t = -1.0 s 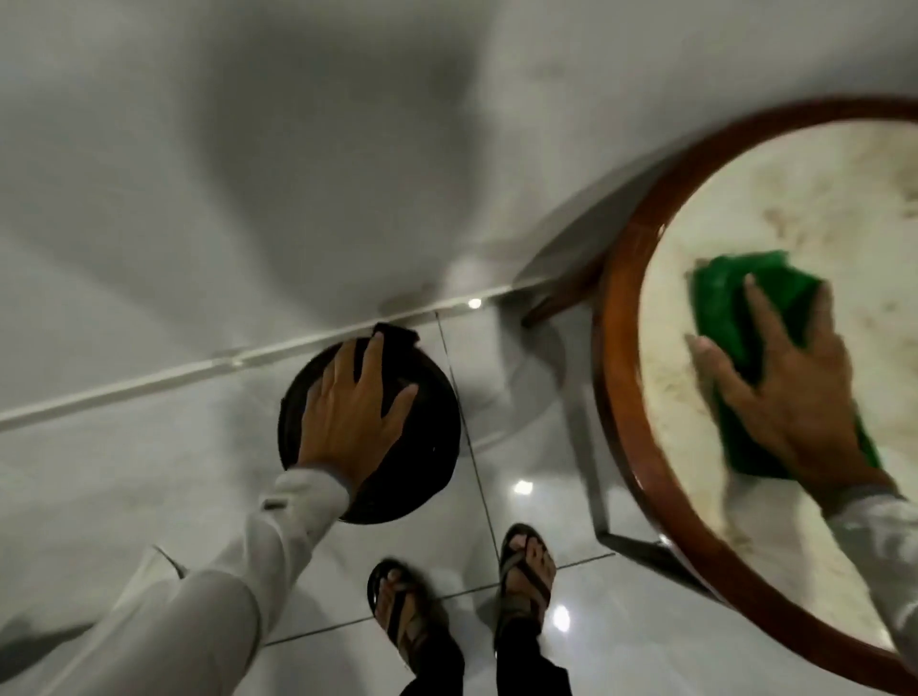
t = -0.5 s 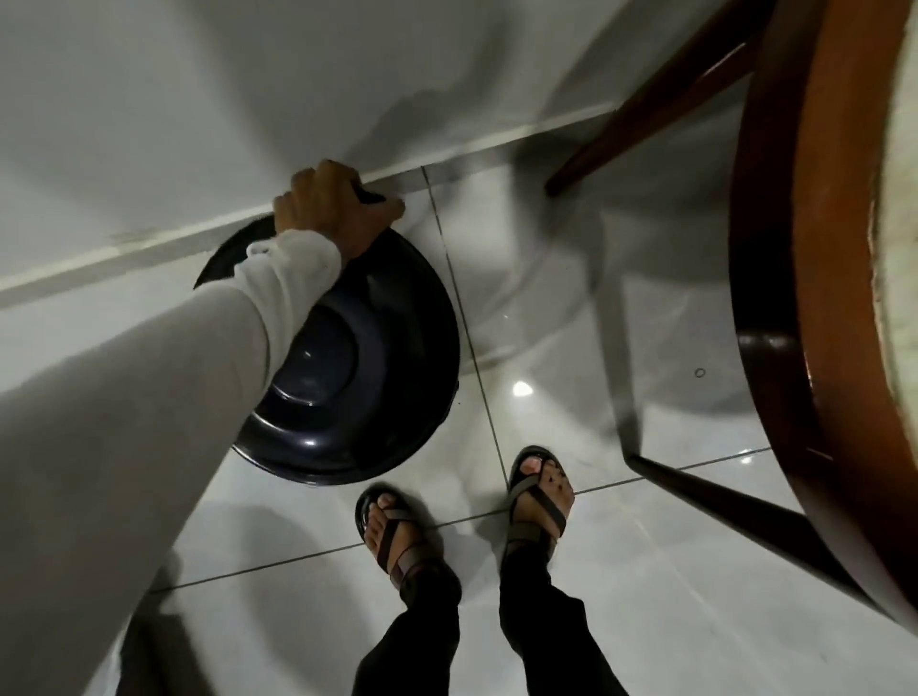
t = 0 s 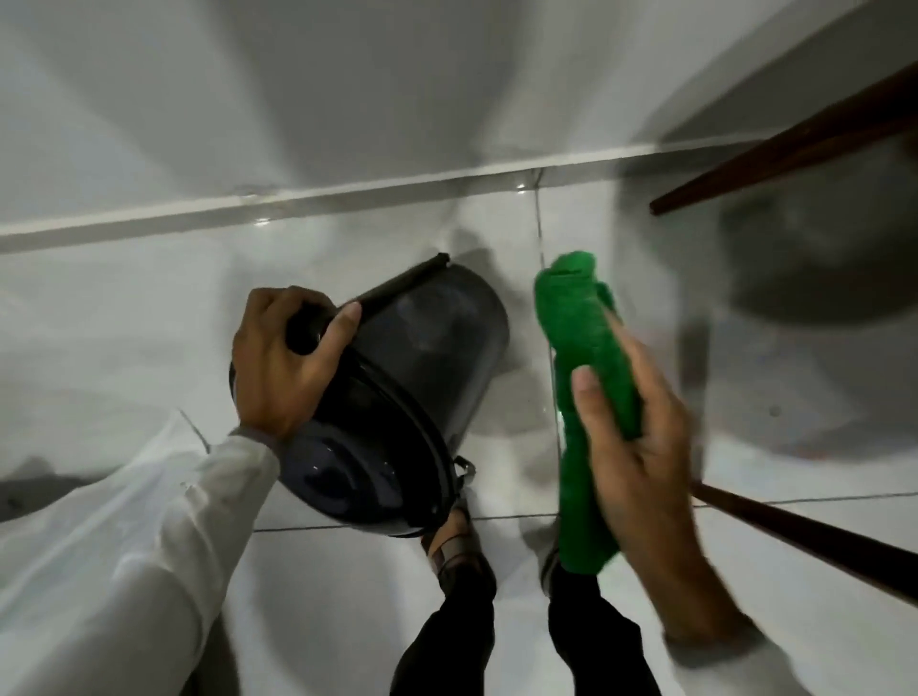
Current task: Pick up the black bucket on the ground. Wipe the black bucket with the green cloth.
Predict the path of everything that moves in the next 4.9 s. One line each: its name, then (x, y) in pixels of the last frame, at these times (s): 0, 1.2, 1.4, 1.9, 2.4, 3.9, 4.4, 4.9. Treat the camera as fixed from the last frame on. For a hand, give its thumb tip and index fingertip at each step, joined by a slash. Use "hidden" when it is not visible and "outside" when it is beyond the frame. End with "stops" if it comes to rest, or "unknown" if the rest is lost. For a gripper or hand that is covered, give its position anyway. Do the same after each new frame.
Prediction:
black bucket with lid: hidden (348, 387) (356, 386) (365, 379) (361, 388) (367, 415) (364, 427) (379, 440)
green cloth: hidden (401, 374) (441, 362) (468, 342) (397, 358) (489, 387) (433, 392) (516, 366)

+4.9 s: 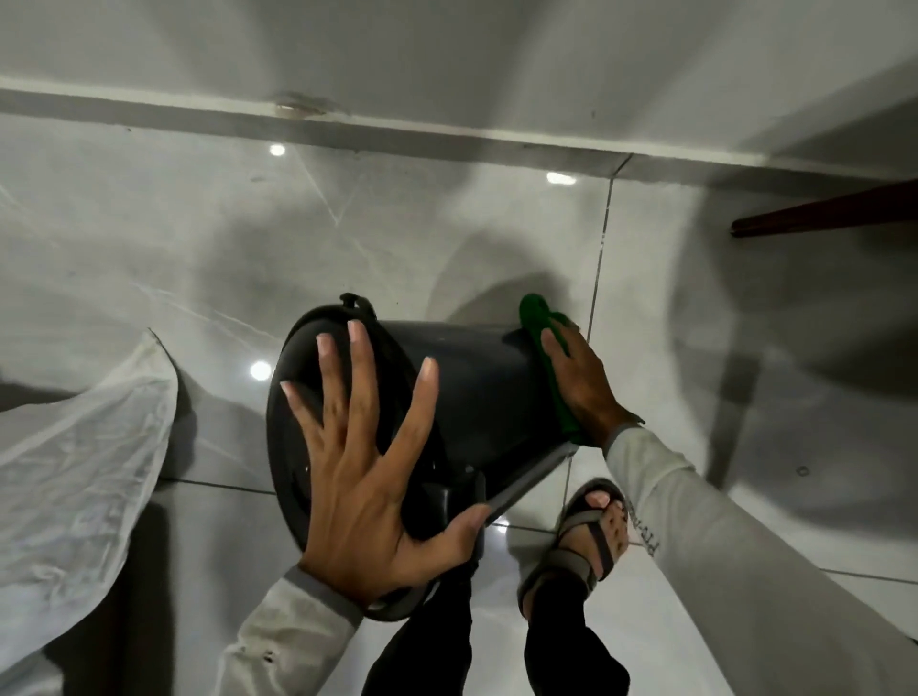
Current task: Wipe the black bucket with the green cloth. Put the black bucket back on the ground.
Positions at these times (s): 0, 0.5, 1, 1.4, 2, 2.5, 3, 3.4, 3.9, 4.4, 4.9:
black bucket with lid: (419, 438) (419, 440) (429, 439) (424, 443) (424, 440) (436, 435) (463, 426) (454, 405) (436, 376) (557, 349) (557, 349)
green cloth: (556, 370) (497, 380) (521, 388) (513, 349) (498, 364) (546, 379) (571, 408) (576, 366) (603, 407) outside outside
left hand: (488, 480)/(426, 345) (464, 480)/(365, 334) (506, 483)/(414, 329) (487, 505)/(401, 352) (492, 454)/(384, 318) (517, 427)/(405, 296) (533, 326)/(525, 252) (589, 309)/(512, 235) (608, 261)/(552, 250) outside unknown
right hand: (540, 336)/(542, 321) (453, 367)/(454, 303) (486, 348)/(473, 318) (493, 315)/(487, 318) (483, 349)/(474, 316) (530, 354)/(531, 329) (569, 385)/(571, 334) (579, 328)/(573, 316) (614, 380)/(612, 362) outside unknown

